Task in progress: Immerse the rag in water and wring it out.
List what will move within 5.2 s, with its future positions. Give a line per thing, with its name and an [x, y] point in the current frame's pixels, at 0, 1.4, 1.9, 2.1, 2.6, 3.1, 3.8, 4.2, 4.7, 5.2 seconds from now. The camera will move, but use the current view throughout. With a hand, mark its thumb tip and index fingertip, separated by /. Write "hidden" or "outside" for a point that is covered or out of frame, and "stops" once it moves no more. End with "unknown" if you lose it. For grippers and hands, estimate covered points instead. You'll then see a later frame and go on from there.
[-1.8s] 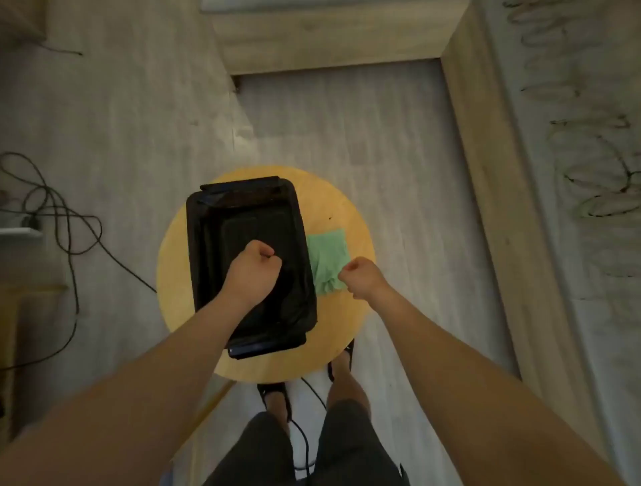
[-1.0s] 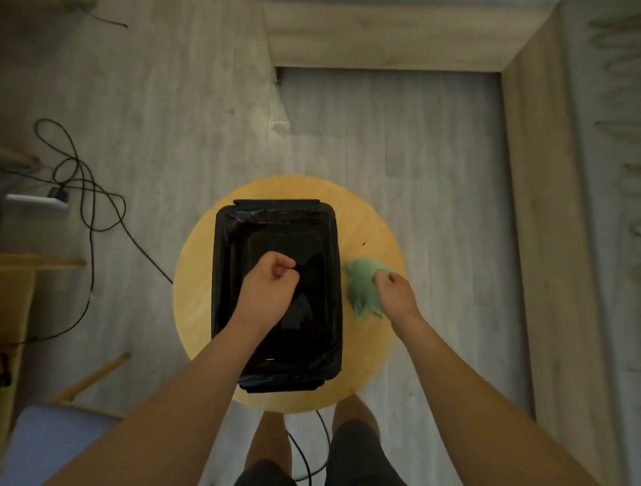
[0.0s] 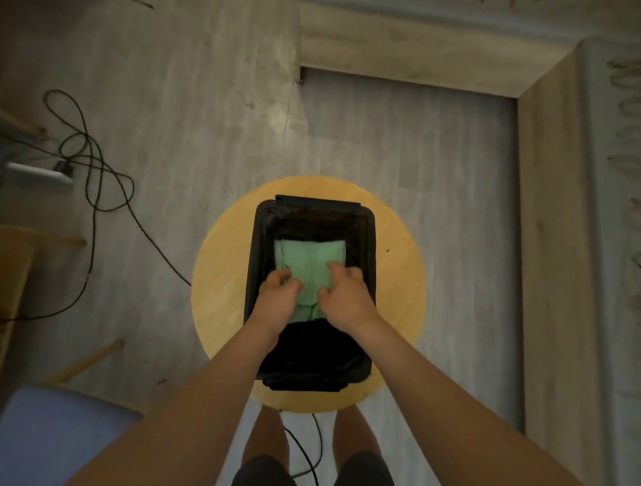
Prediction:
green rag: [309, 276] [300, 273] [299, 276] [299, 277] [299, 287] [296, 293] [303, 290] [294, 296] [301, 287] [298, 279]
left hand: [297, 282]/[289, 269] [298, 291]/[300, 288] [300, 282]/[310, 282] [292, 271]/[313, 270] [299, 280]/[310, 277] [285, 275]/[306, 279] [293, 278]/[306, 275] [298, 287]/[313, 287] [290, 279]/[292, 276] [299, 283]/[306, 282]
right hand: [322, 286]/[332, 259] [321, 236]/[329, 228] [310, 269]/[316, 255] [305, 272]/[308, 280] [301, 272]/[307, 286] [296, 277]/[300, 285] [315, 257]/[325, 246] [291, 282]/[290, 301] [317, 253]/[327, 246] [291, 282]/[296, 305]

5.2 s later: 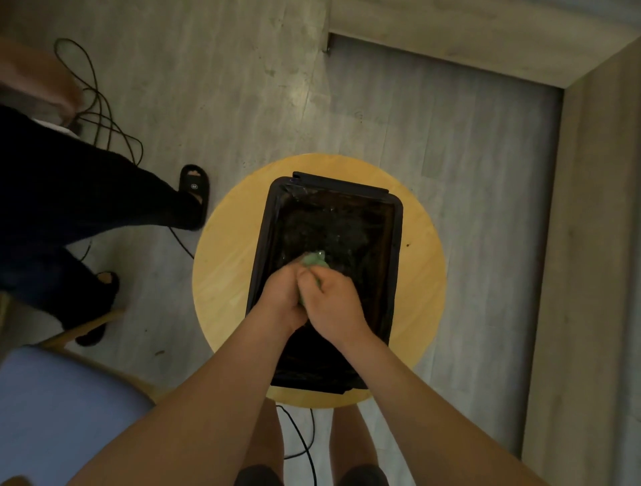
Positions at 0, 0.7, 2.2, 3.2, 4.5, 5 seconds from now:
green rag: [312, 269] [303, 283] [312, 273] [332, 272] [324, 276] [331, 277]
left hand: [313, 273]/[321, 273] [299, 268]/[321, 275] [312, 279]/[299, 271] [338, 296]/[326, 238] [320, 313]/[312, 292] [317, 299]/[342, 244]
right hand: [305, 272]/[308, 299] [301, 273]/[301, 291] [334, 250]/[345, 257] [340, 249]/[332, 259] [340, 284]/[338, 272] [319, 311]/[332, 301]

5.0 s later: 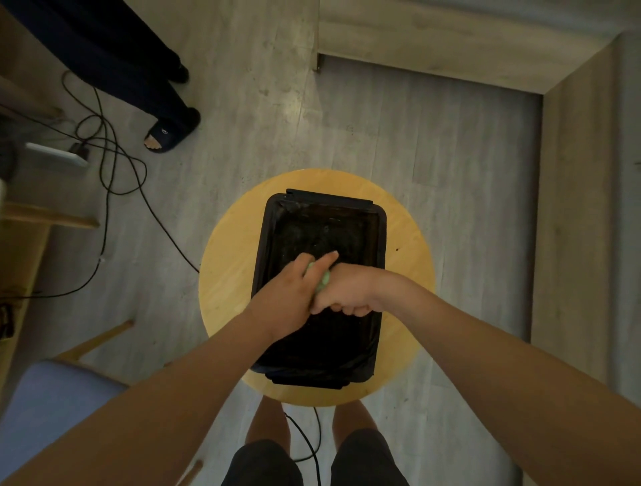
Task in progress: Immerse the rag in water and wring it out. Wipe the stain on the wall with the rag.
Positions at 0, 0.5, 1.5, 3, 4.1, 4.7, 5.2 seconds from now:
green rag: [324, 280] [321, 288] [322, 296] [317, 292] [466, 335] outside outside
left hand: [313, 300]/[332, 250] [311, 297]/[310, 298] [311, 294]/[308, 289] [297, 298]/[293, 300] [458, 332]/[451, 309] outside outside
right hand: [314, 311]/[325, 301] [325, 280]/[326, 280] [326, 314]/[336, 317] [326, 295]/[330, 305] [458, 361]/[470, 330] outside outside

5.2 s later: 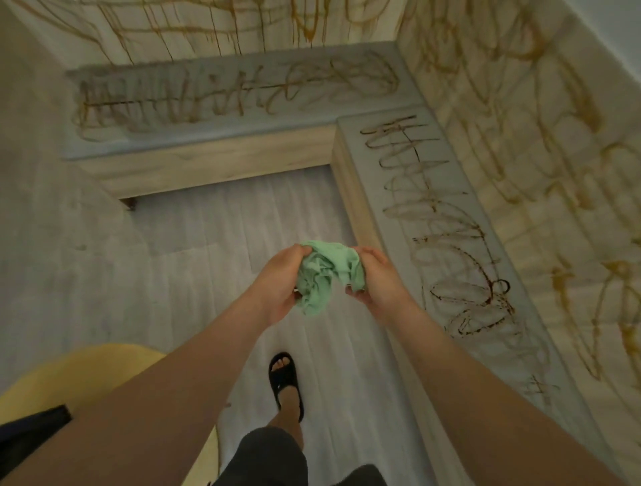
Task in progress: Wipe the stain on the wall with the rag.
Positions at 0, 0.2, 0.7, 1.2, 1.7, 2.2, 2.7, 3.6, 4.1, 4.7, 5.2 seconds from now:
green rag: [324, 273] [293, 192] [254, 76] [162, 17] outside outside outside [42, 11] outside outside outside
left hand: [306, 252]/[323, 257] [270, 178]/[287, 183] [262, 55]/[254, 66] [145, 5]/[165, 17] outside outside outside outside/[30, 1] outside/[27, 3] outside outside
right hand: [353, 254]/[346, 253] [336, 169]/[319, 171] [260, 57]/[263, 58] outside/[162, 12] outside outside outside outside outside outside outside

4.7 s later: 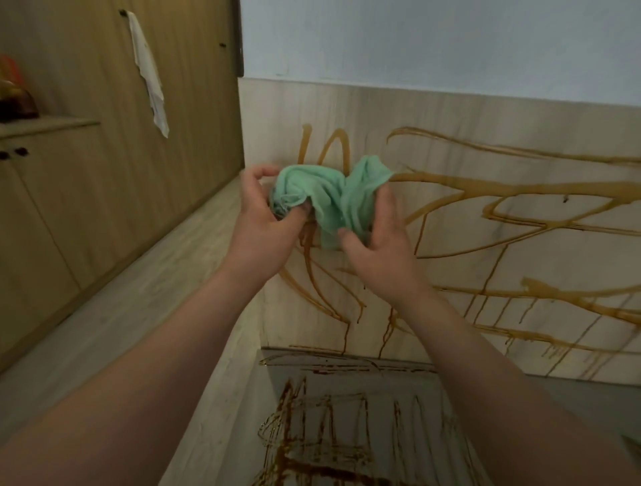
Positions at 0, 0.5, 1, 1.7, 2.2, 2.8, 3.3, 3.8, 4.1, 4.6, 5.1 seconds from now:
green rag: [332, 196] [314, 167] [316, 160] [330, 147] [309, 240] [282, 232] [291, 281] [313, 302] [315, 318] [302, 347] [347, 354]
left hand: [308, 197]/[283, 176] [306, 166]/[300, 128] [306, 162]/[299, 111] [300, 153]/[304, 121] [289, 248]/[294, 231] [263, 242]/[263, 230] [273, 300]/[270, 279] [287, 313]/[295, 297] [283, 327]/[290, 313] [285, 352]/[293, 344] [320, 359]/[327, 351]
right hand: [342, 225]/[362, 177] [332, 144]/[330, 128] [329, 150]/[327, 126] [375, 137]/[364, 125] [332, 247]/[325, 229] [284, 252]/[291, 231] [307, 286]/[297, 274] [329, 311]/[322, 298] [338, 334]/[327, 313] [316, 353]/[316, 344] [367, 368]/[363, 357]

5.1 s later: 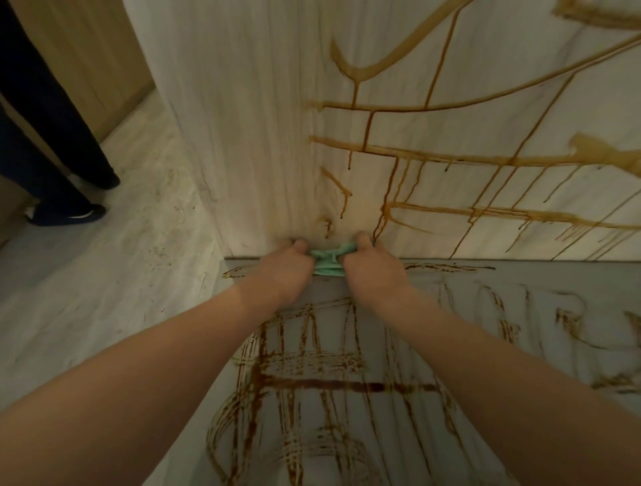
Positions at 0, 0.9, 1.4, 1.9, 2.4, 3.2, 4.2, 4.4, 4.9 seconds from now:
green rag: [330, 260] [340, 138] [313, 244] [309, 221] [353, 55] outside outside outside outside
left hand: [298, 269]/[306, 259] [300, 150]/[295, 125] [278, 230]/[286, 221] [289, 239]/[289, 210] [315, 65]/[325, 31] outside outside outside outside
right hand: [355, 274]/[349, 262] [378, 142]/[376, 119] [346, 258]/[337, 244] [336, 238]/[326, 220] [390, 69]/[399, 14] outside outside outside outside

